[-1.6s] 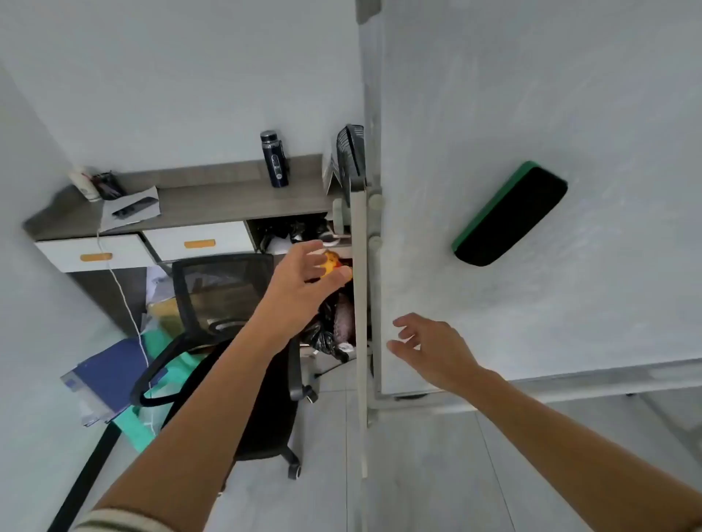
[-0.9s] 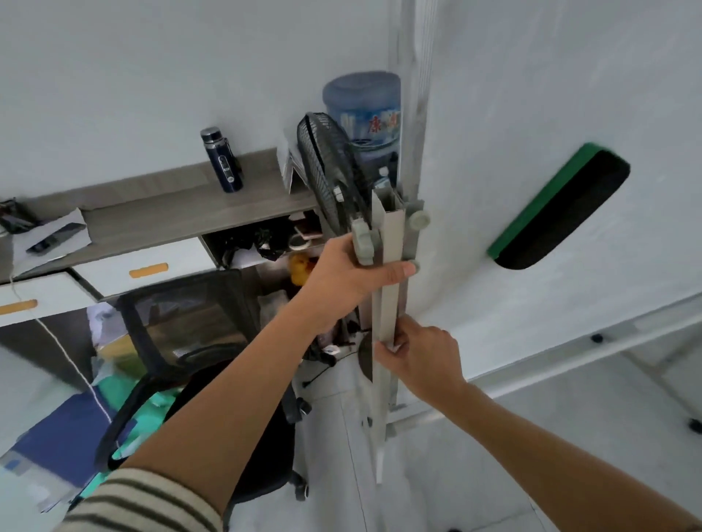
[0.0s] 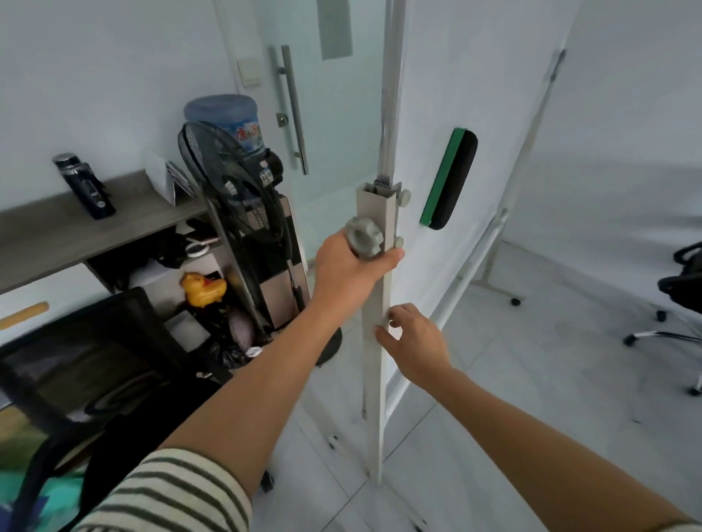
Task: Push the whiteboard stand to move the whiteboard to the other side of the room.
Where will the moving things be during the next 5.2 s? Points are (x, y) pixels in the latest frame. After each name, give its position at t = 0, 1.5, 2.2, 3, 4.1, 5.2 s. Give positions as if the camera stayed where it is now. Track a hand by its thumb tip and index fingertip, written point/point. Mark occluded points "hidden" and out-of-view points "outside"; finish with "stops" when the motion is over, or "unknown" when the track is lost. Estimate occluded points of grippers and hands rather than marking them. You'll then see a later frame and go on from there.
whiteboard on wheeled stand: (472, 154) hidden hidden hidden (214, 407) (214, 407)

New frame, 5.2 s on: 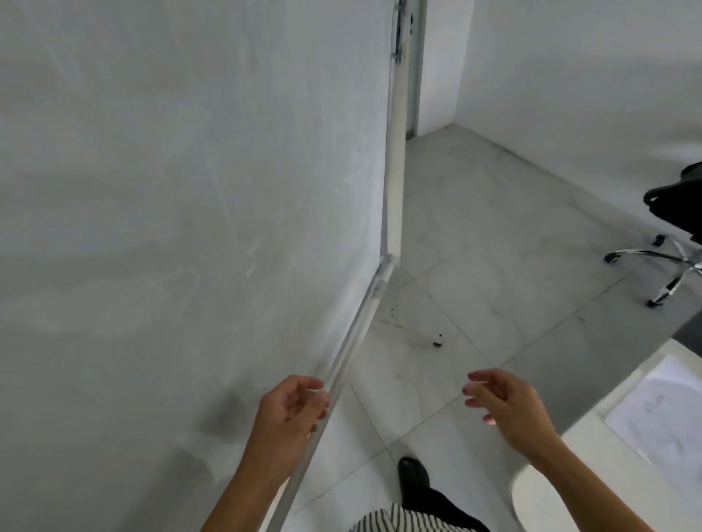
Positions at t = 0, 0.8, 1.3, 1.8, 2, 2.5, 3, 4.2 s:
whiteboard on wheeled stand: (208, 219) (208, 219) (208, 219) (299, 52) (284, 39) (256, 24) (187, 38) outside
left hand: (323, 396)/(327, 392) (413, 205)/(408, 211) (424, 74)/(406, 74) (387, 57)/(388, 60) (364, 48)/(363, 55) (304, 31)/(297, 40) (252, 65)/(248, 70) (107, 145)/(86, 169)
right hand: (469, 385)/(467, 381) (463, 211)/(461, 210) (437, 148)/(424, 141) (390, 144)/(368, 138) (369, 135)/(351, 131) (323, 135)/(308, 134) (292, 161)/(271, 165) (222, 267)/(187, 287)

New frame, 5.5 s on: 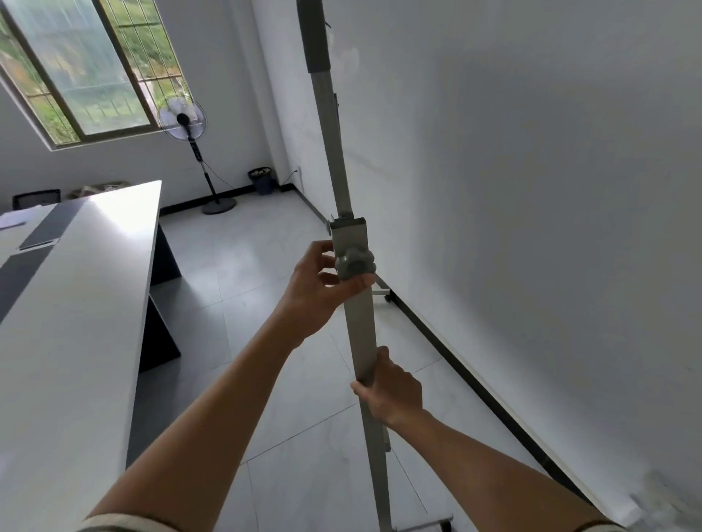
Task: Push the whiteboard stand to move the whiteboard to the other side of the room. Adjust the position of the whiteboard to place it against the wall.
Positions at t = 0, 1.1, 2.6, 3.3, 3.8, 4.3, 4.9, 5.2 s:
whiteboard on wheeled stand: (342, 203) (319, 123) (273, 94) (256, 90) (251, 87) (279, 166) stops
left hand: (369, 278)/(348, 248) (337, 143)/(325, 136) (291, 104)/(282, 106) (278, 98)/(271, 101) (273, 94)/(266, 97) (266, 107)/(262, 106) (217, 155)/(217, 156) (199, 161)/(199, 162)
right hand: (347, 378)/(371, 355) (331, 210)/(341, 202) (288, 144)/(293, 145) (278, 131)/(282, 132) (273, 126)/(277, 127) (276, 134)/(282, 133) (245, 154)/(247, 156) (234, 155)/(236, 156)

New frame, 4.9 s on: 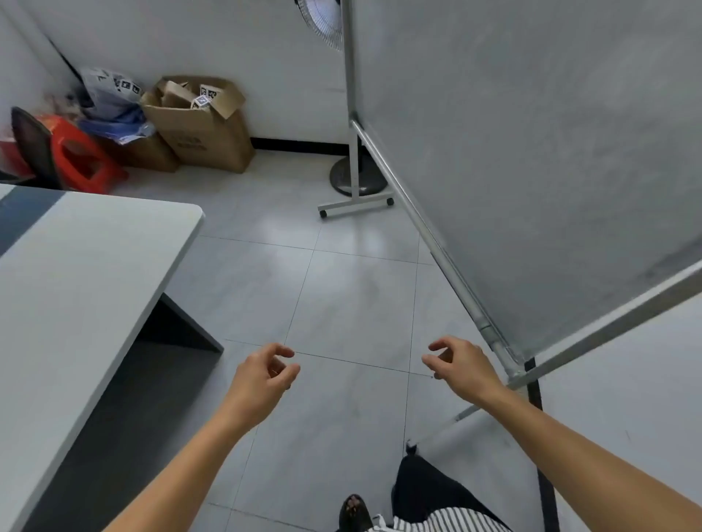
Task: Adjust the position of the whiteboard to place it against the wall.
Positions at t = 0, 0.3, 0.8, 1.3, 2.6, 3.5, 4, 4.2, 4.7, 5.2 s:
whiteboard on wheeled stand: (516, 143) (516, 143) (516, 143) (516, 143) outside outside outside outside outside outside
left hand: (297, 364)/(295, 359) (244, 308)/(244, 305) (213, 174)/(213, 170) (221, 76)/(222, 75) outside outside outside outside (137, 0)/outside outside
right hand: (422, 356)/(427, 352) (390, 282)/(395, 281) (335, 148)/(338, 147) (315, 83)/(318, 81) (318, 23)/(320, 23) (208, 41)/(210, 48) (166, 43)/(169, 49) (158, 42)/(163, 48) (140, 63)/(153, 69) (145, 37)/(152, 45)

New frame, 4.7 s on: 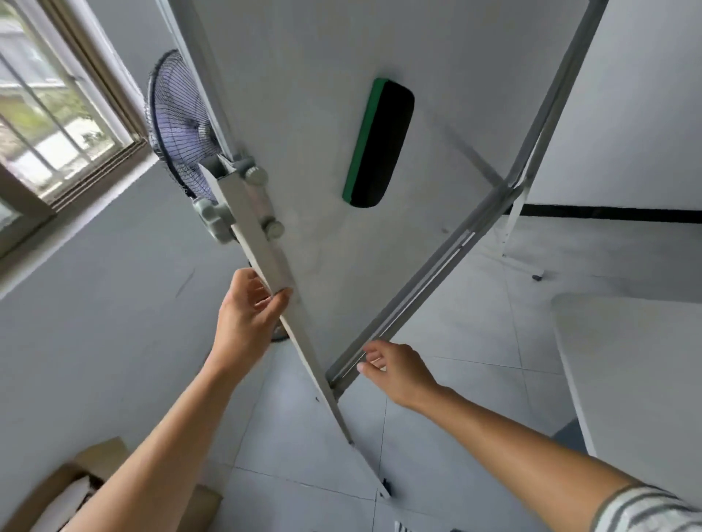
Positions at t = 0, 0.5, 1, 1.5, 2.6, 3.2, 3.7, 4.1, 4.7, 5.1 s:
whiteboard on wheeled stand: (395, 143) (395, 145) (342, 159) (304, 161) (304, 161) (304, 161) (430, 43) (380, 40) outside (354, 2)
left hand: (286, 291)/(275, 281) (241, 337)/(220, 318) (131, 401)/(122, 392) (351, 385)/(345, 384) (487, 179)/(484, 179) (533, 115)/(532, 113) (503, 77)/(504, 71) (465, 35)/(459, 37) (398, 21)/(393, 29) (364, 32)/(365, 28)
right hand: (359, 363)/(363, 348) (267, 371)/(273, 371) (220, 431)/(225, 413) (465, 339)/(462, 331) (531, 181)/(530, 181) (540, 94)/(531, 94) (491, 84)/(481, 83) (445, 86)/(432, 83) (397, 92)/(384, 96) (373, 104)/(362, 102)

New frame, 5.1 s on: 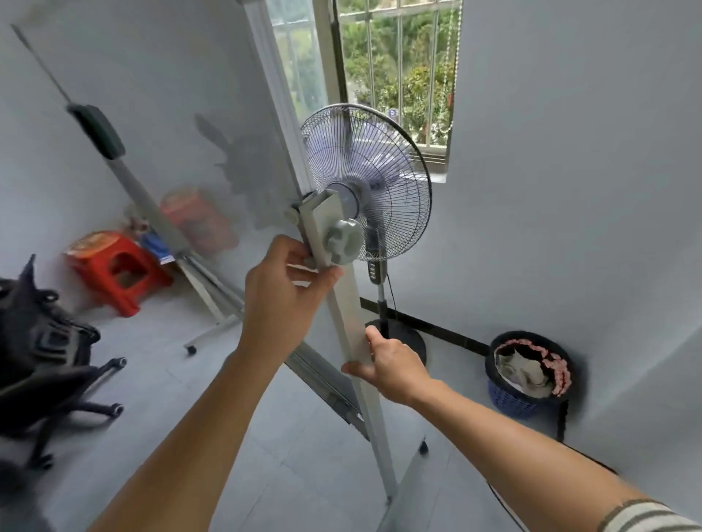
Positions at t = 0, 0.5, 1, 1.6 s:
whiteboard on wheeled stand: (197, 176) (269, 146) (338, 118) (323, 130)
left hand: (341, 267)/(314, 255) (417, 214)/(389, 193) (489, 177)/(465, 163) (487, 191)/(461, 178)
right hand: (343, 364)/(368, 348) (400, 306)/(410, 294) (456, 270)/(459, 264) (447, 292)/(457, 285)

